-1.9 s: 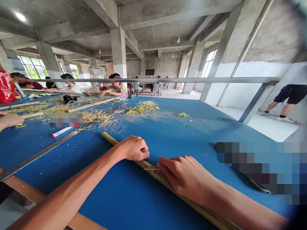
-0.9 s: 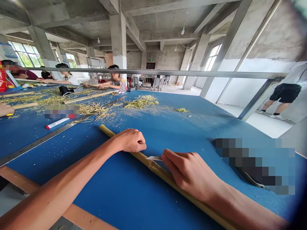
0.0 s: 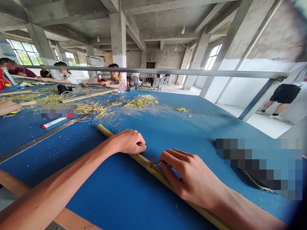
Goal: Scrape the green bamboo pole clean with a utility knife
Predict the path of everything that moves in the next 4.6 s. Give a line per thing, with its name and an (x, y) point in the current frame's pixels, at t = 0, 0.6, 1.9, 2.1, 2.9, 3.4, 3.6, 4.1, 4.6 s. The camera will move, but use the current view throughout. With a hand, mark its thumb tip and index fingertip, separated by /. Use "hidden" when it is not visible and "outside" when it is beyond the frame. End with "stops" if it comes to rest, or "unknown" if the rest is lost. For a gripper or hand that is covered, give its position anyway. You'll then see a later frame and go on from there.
slim metal utility knife: (157, 163) (156, 166) (158, 163) (158, 168) (158, 161) (159, 164) (159, 164) (161, 155) (160, 154)
left hand: (142, 147)/(134, 151) (143, 146)/(135, 152) (150, 144)/(138, 151) (151, 144)/(137, 152) (149, 145)/(138, 152) (148, 144)/(137, 151) (148, 144)/(136, 151) (156, 145)/(147, 148) (155, 152)/(147, 151)
right hand: (162, 163)/(167, 172) (164, 168)/(171, 175) (166, 165)/(168, 174) (166, 168)/(169, 177) (165, 162)/(164, 167) (167, 165)/(166, 171) (166, 162)/(164, 167) (167, 156)/(163, 160) (168, 156)/(166, 161)

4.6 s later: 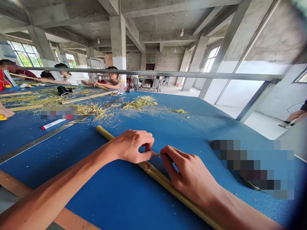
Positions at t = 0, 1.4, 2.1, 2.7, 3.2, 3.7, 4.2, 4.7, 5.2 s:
slim metal utility knife: (158, 155) (162, 149) (161, 160) (167, 158) (161, 162) (157, 162) (158, 168) (152, 165) (151, 166)
left hand: (152, 153)/(145, 151) (154, 147)/(150, 148) (138, 139)/(135, 141) (140, 144)/(143, 142) (140, 144)/(143, 143) (135, 145)/(144, 144) stops
right hand: (165, 157)/(164, 162) (170, 150)/(170, 158) (166, 163)/(170, 170) (168, 157)/(171, 160) (167, 161)/(167, 166) (165, 160)/(164, 169) (166, 165)/(171, 175) (158, 161)/(155, 167) (160, 160)/(153, 167)

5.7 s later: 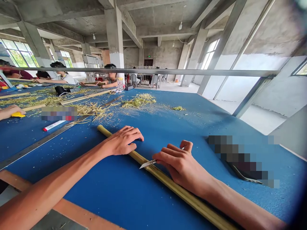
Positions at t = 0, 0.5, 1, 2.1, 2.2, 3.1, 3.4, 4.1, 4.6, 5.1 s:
slim metal utility knife: (153, 162) (151, 162) (154, 165) (156, 167) (155, 166) (159, 169) (153, 160) (153, 161) (153, 168) (157, 167)
right hand: (161, 156)/(155, 161) (161, 157)/(155, 162) (167, 158)/(160, 167) (169, 160)/(163, 170) (169, 159)/(163, 168) (166, 163)/(161, 170) (158, 159)/(158, 165) (159, 160)/(165, 169) (160, 168)/(169, 177) (162, 160)/(162, 164)

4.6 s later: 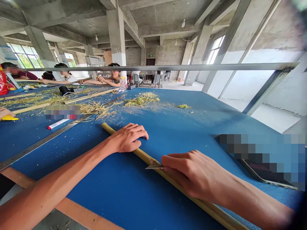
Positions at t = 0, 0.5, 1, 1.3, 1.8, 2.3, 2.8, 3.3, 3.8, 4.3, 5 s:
slim metal utility knife: (159, 167) (163, 166) (168, 165) (172, 167) (169, 167) (162, 162) (163, 161) (163, 165) (168, 171) (168, 168) hidden
right hand: (167, 167)/(176, 177) (168, 159)/(168, 163) (173, 165)/(177, 170) (177, 167)/(182, 170) (174, 167)/(183, 171) (168, 162)/(175, 169) (170, 161)/(175, 172) (171, 165)/(181, 176) (173, 170)/(189, 184) (176, 169)/(188, 182) unknown

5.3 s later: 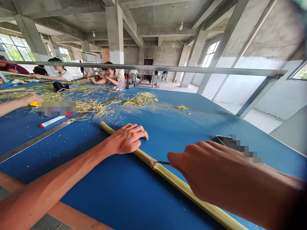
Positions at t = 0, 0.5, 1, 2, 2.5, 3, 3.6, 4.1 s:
slim metal utility knife: hidden hidden hidden (167, 169) (171, 168) (166, 168) (167, 167) (166, 163)

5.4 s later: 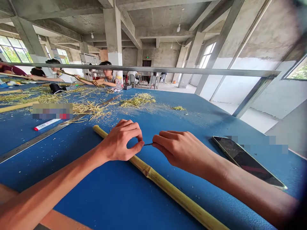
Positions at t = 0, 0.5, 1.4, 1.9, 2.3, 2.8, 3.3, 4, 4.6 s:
slim metal utility knife: (149, 144) (152, 138) (162, 139) (155, 160) (145, 163) (146, 162) (157, 170) (154, 163) (161, 170)
left hand: (143, 141)/(139, 143) (142, 136)/(138, 139) (140, 138)/(140, 143) (140, 135)/(140, 138) stops
right hand: (154, 145)/(158, 147) (157, 142)/(158, 140) (150, 149)/(166, 141) (146, 168)/(162, 165) (147, 158)/(157, 161) (150, 157)/(158, 162) (160, 162)/(170, 170) (158, 158)/(167, 167) (169, 168)/(176, 180)

